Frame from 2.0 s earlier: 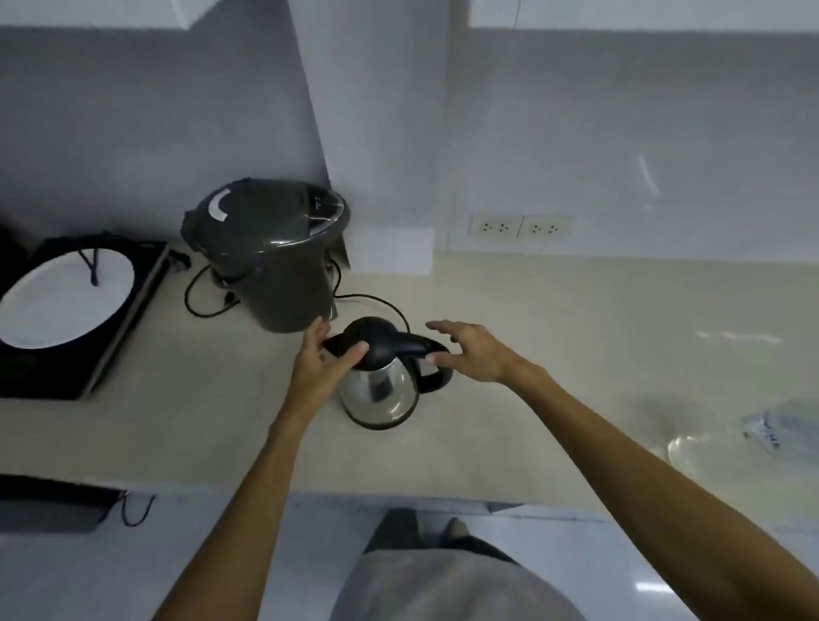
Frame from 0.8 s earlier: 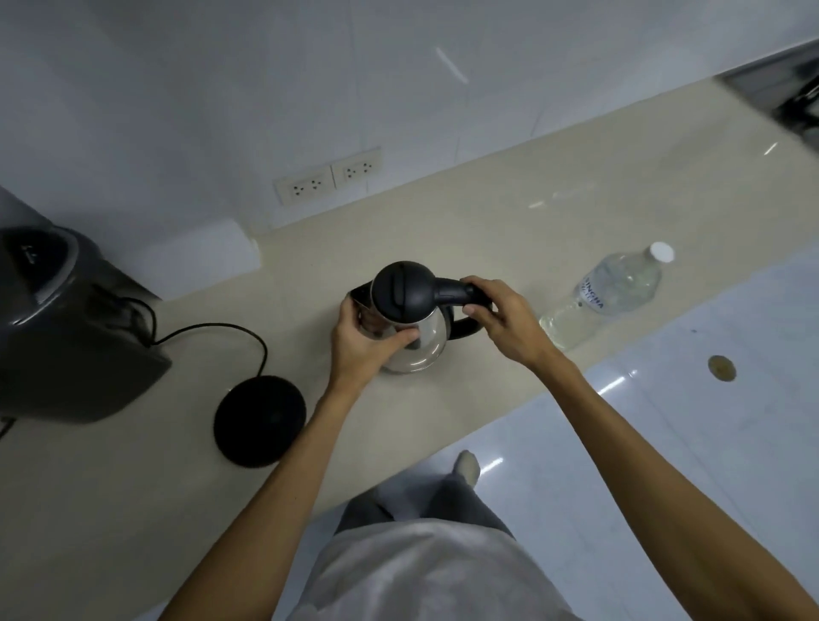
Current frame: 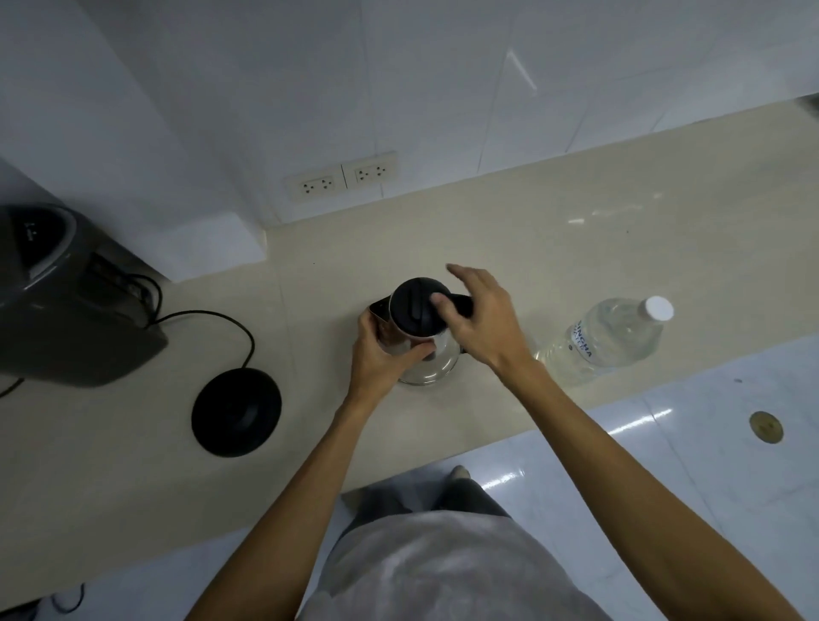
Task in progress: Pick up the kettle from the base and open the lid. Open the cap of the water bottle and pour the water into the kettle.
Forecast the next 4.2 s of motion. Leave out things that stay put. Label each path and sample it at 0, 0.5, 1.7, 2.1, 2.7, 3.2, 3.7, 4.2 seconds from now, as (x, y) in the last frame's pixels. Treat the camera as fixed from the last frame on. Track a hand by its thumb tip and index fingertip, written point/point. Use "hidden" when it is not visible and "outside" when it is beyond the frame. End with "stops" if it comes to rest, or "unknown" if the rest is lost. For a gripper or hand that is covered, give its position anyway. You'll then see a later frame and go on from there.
clear plastic water bottle: (601, 341) (601, 341) (601, 341) (601, 341) (592, 340) (592, 342) (585, 340) (585, 342)
small white bottle cap: (658, 309) (658, 309) (658, 309) (657, 307) (657, 306) (647, 302) (695, 269) hidden
left hand: (433, 350)/(391, 312) (430, 352)/(393, 313) (411, 358)/(393, 318) (438, 420)/(425, 398) (613, 385)/(591, 315) (607, 379)/(592, 316) (602, 379)/(597, 325) (607, 380)/(596, 318)
right hand: (439, 295)/(451, 269) (416, 296)/(412, 284) (519, 259)/(501, 253) (600, 273)/(598, 259) (634, 302)/(669, 315) (680, 315)/(633, 306) (691, 281)/(679, 252) (597, 376)/(596, 368)

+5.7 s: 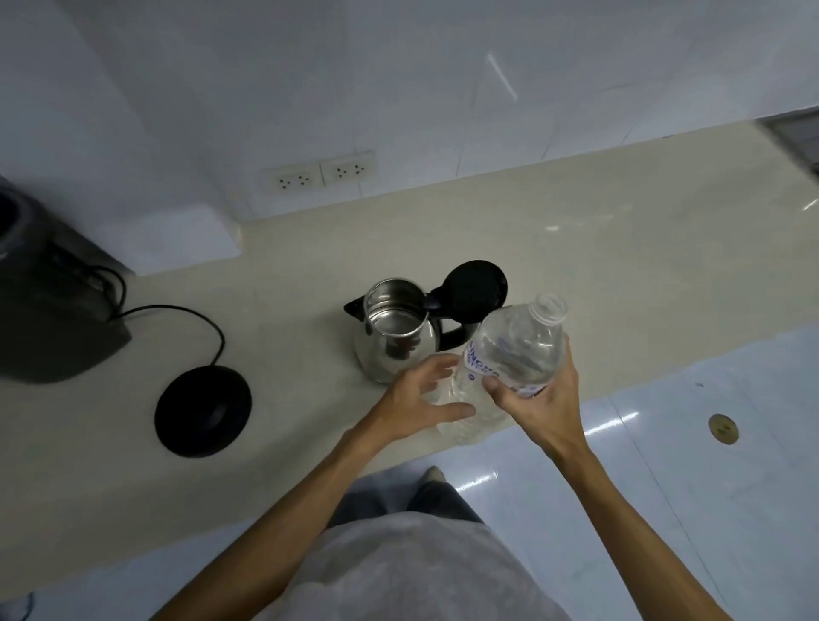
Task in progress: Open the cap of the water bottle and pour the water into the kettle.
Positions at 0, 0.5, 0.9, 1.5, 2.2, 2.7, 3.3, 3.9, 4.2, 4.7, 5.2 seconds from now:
clear plastic water bottle: (504, 365) (379, 395) (379, 431) (375, 467) (382, 483) (380, 482) (375, 482) (389, 480) (389, 484) (409, 468) (445, 435)
left hand: (469, 409)/(464, 359) (410, 419)/(414, 392) (419, 438)/(422, 429) (414, 442)/(428, 452) (408, 435)/(431, 473) (408, 431)/(427, 469) (406, 430)/(423, 470) (411, 424)/(428, 464) (411, 427)/(429, 469) (421, 423)/(443, 459) (447, 418)/(456, 425)
right hand: (484, 379)/(519, 330) (415, 364)/(428, 322) (414, 359)/(420, 339) (414, 372)/(412, 376) (422, 373)/(412, 386) (417, 366)/(409, 383) (421, 365)/(408, 382) (421, 361)/(409, 379) (421, 362)/(410, 382) (426, 357)/(416, 374) (437, 356)/(430, 355)

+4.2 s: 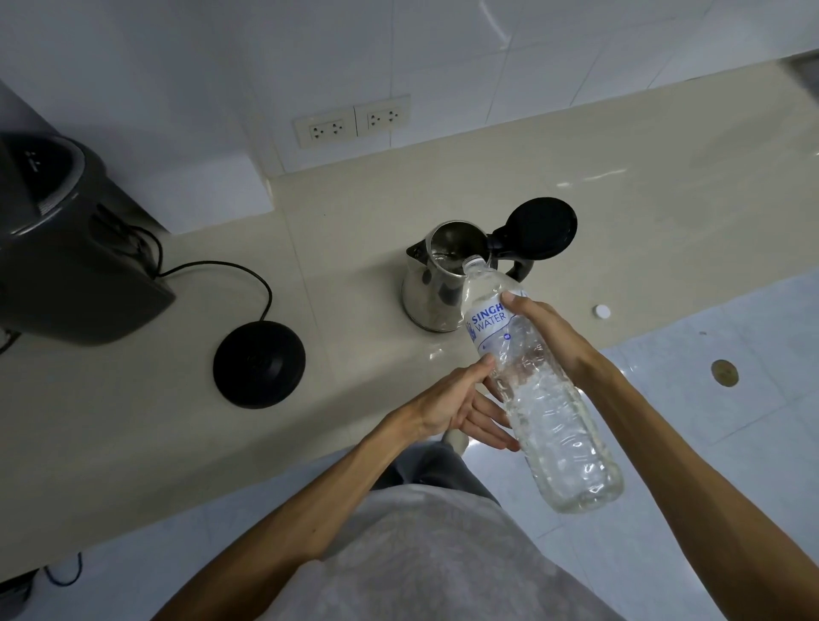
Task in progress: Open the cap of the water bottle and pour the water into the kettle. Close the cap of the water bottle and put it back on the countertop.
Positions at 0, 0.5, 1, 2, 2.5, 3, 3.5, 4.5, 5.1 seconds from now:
clear plastic water bottle: (536, 385) (536, 377) (533, 357) (609, 269) (610, 267) (608, 267) (624, 258) (634, 262) (626, 267)
small white bottle cap: (601, 311) (601, 311) (601, 311) (601, 311) (601, 311) (650, 272) (735, 203) hidden (706, 214)
left hand: (498, 357)/(508, 399) (507, 353)/(517, 391) (527, 349)/(523, 360) (615, 282)/(598, 266) (629, 278)/(613, 261) (633, 281)/(608, 256) (682, 276)/(631, 215) (675, 273)/(648, 219) (530, 344)/(527, 329)
right hand: (504, 295)/(486, 318) (507, 291)/(490, 311) (516, 290)/(504, 291) (637, 274)/(652, 225) (632, 301)/(632, 268) (605, 317)/(601, 309) (737, 215)/(729, 189) (686, 201)/(728, 214) (594, 215)/(608, 204)

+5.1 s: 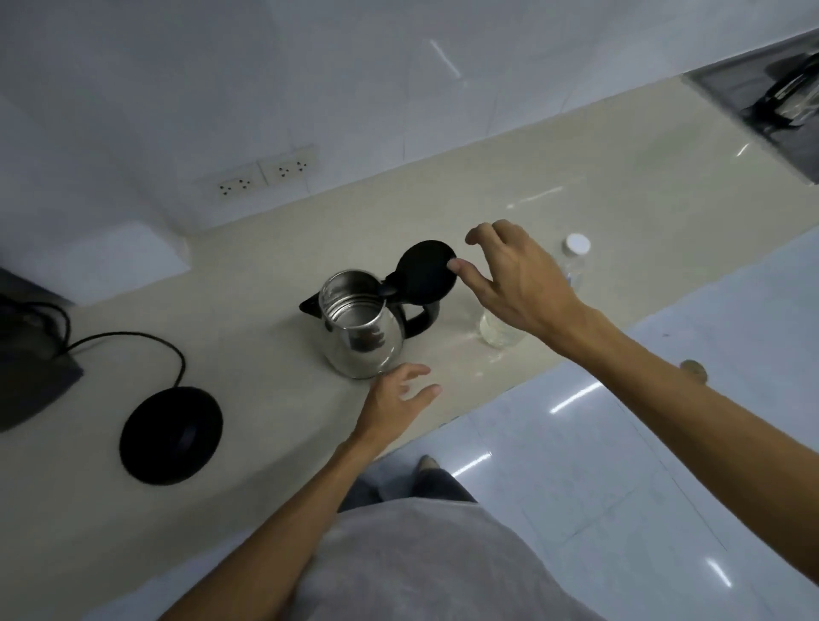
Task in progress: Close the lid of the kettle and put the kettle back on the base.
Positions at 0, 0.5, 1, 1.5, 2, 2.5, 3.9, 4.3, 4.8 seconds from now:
steel electric kettle with black lid and handle: (358, 325) (356, 327) (347, 327) (351, 326) (355, 326) (361, 325) (125, 420) (130, 433) (130, 432)
left hand: (437, 388)/(432, 372) (348, 357)/(300, 310) (347, 348)/(322, 308) (347, 347)/(322, 314) (348, 347)/(323, 312) (356, 353)/(325, 308) (110, 468)/(52, 434) (109, 481)/(57, 445) (112, 480)/(55, 441)
right hand: (456, 260)/(478, 244) (403, 241)/(418, 226) (314, 307)/(319, 280) (313, 300)/(320, 283) (317, 295)/(330, 264) (387, 306)/(408, 278) (125, 393)/(148, 359) (133, 410)/(155, 377) (134, 403)/(146, 360)

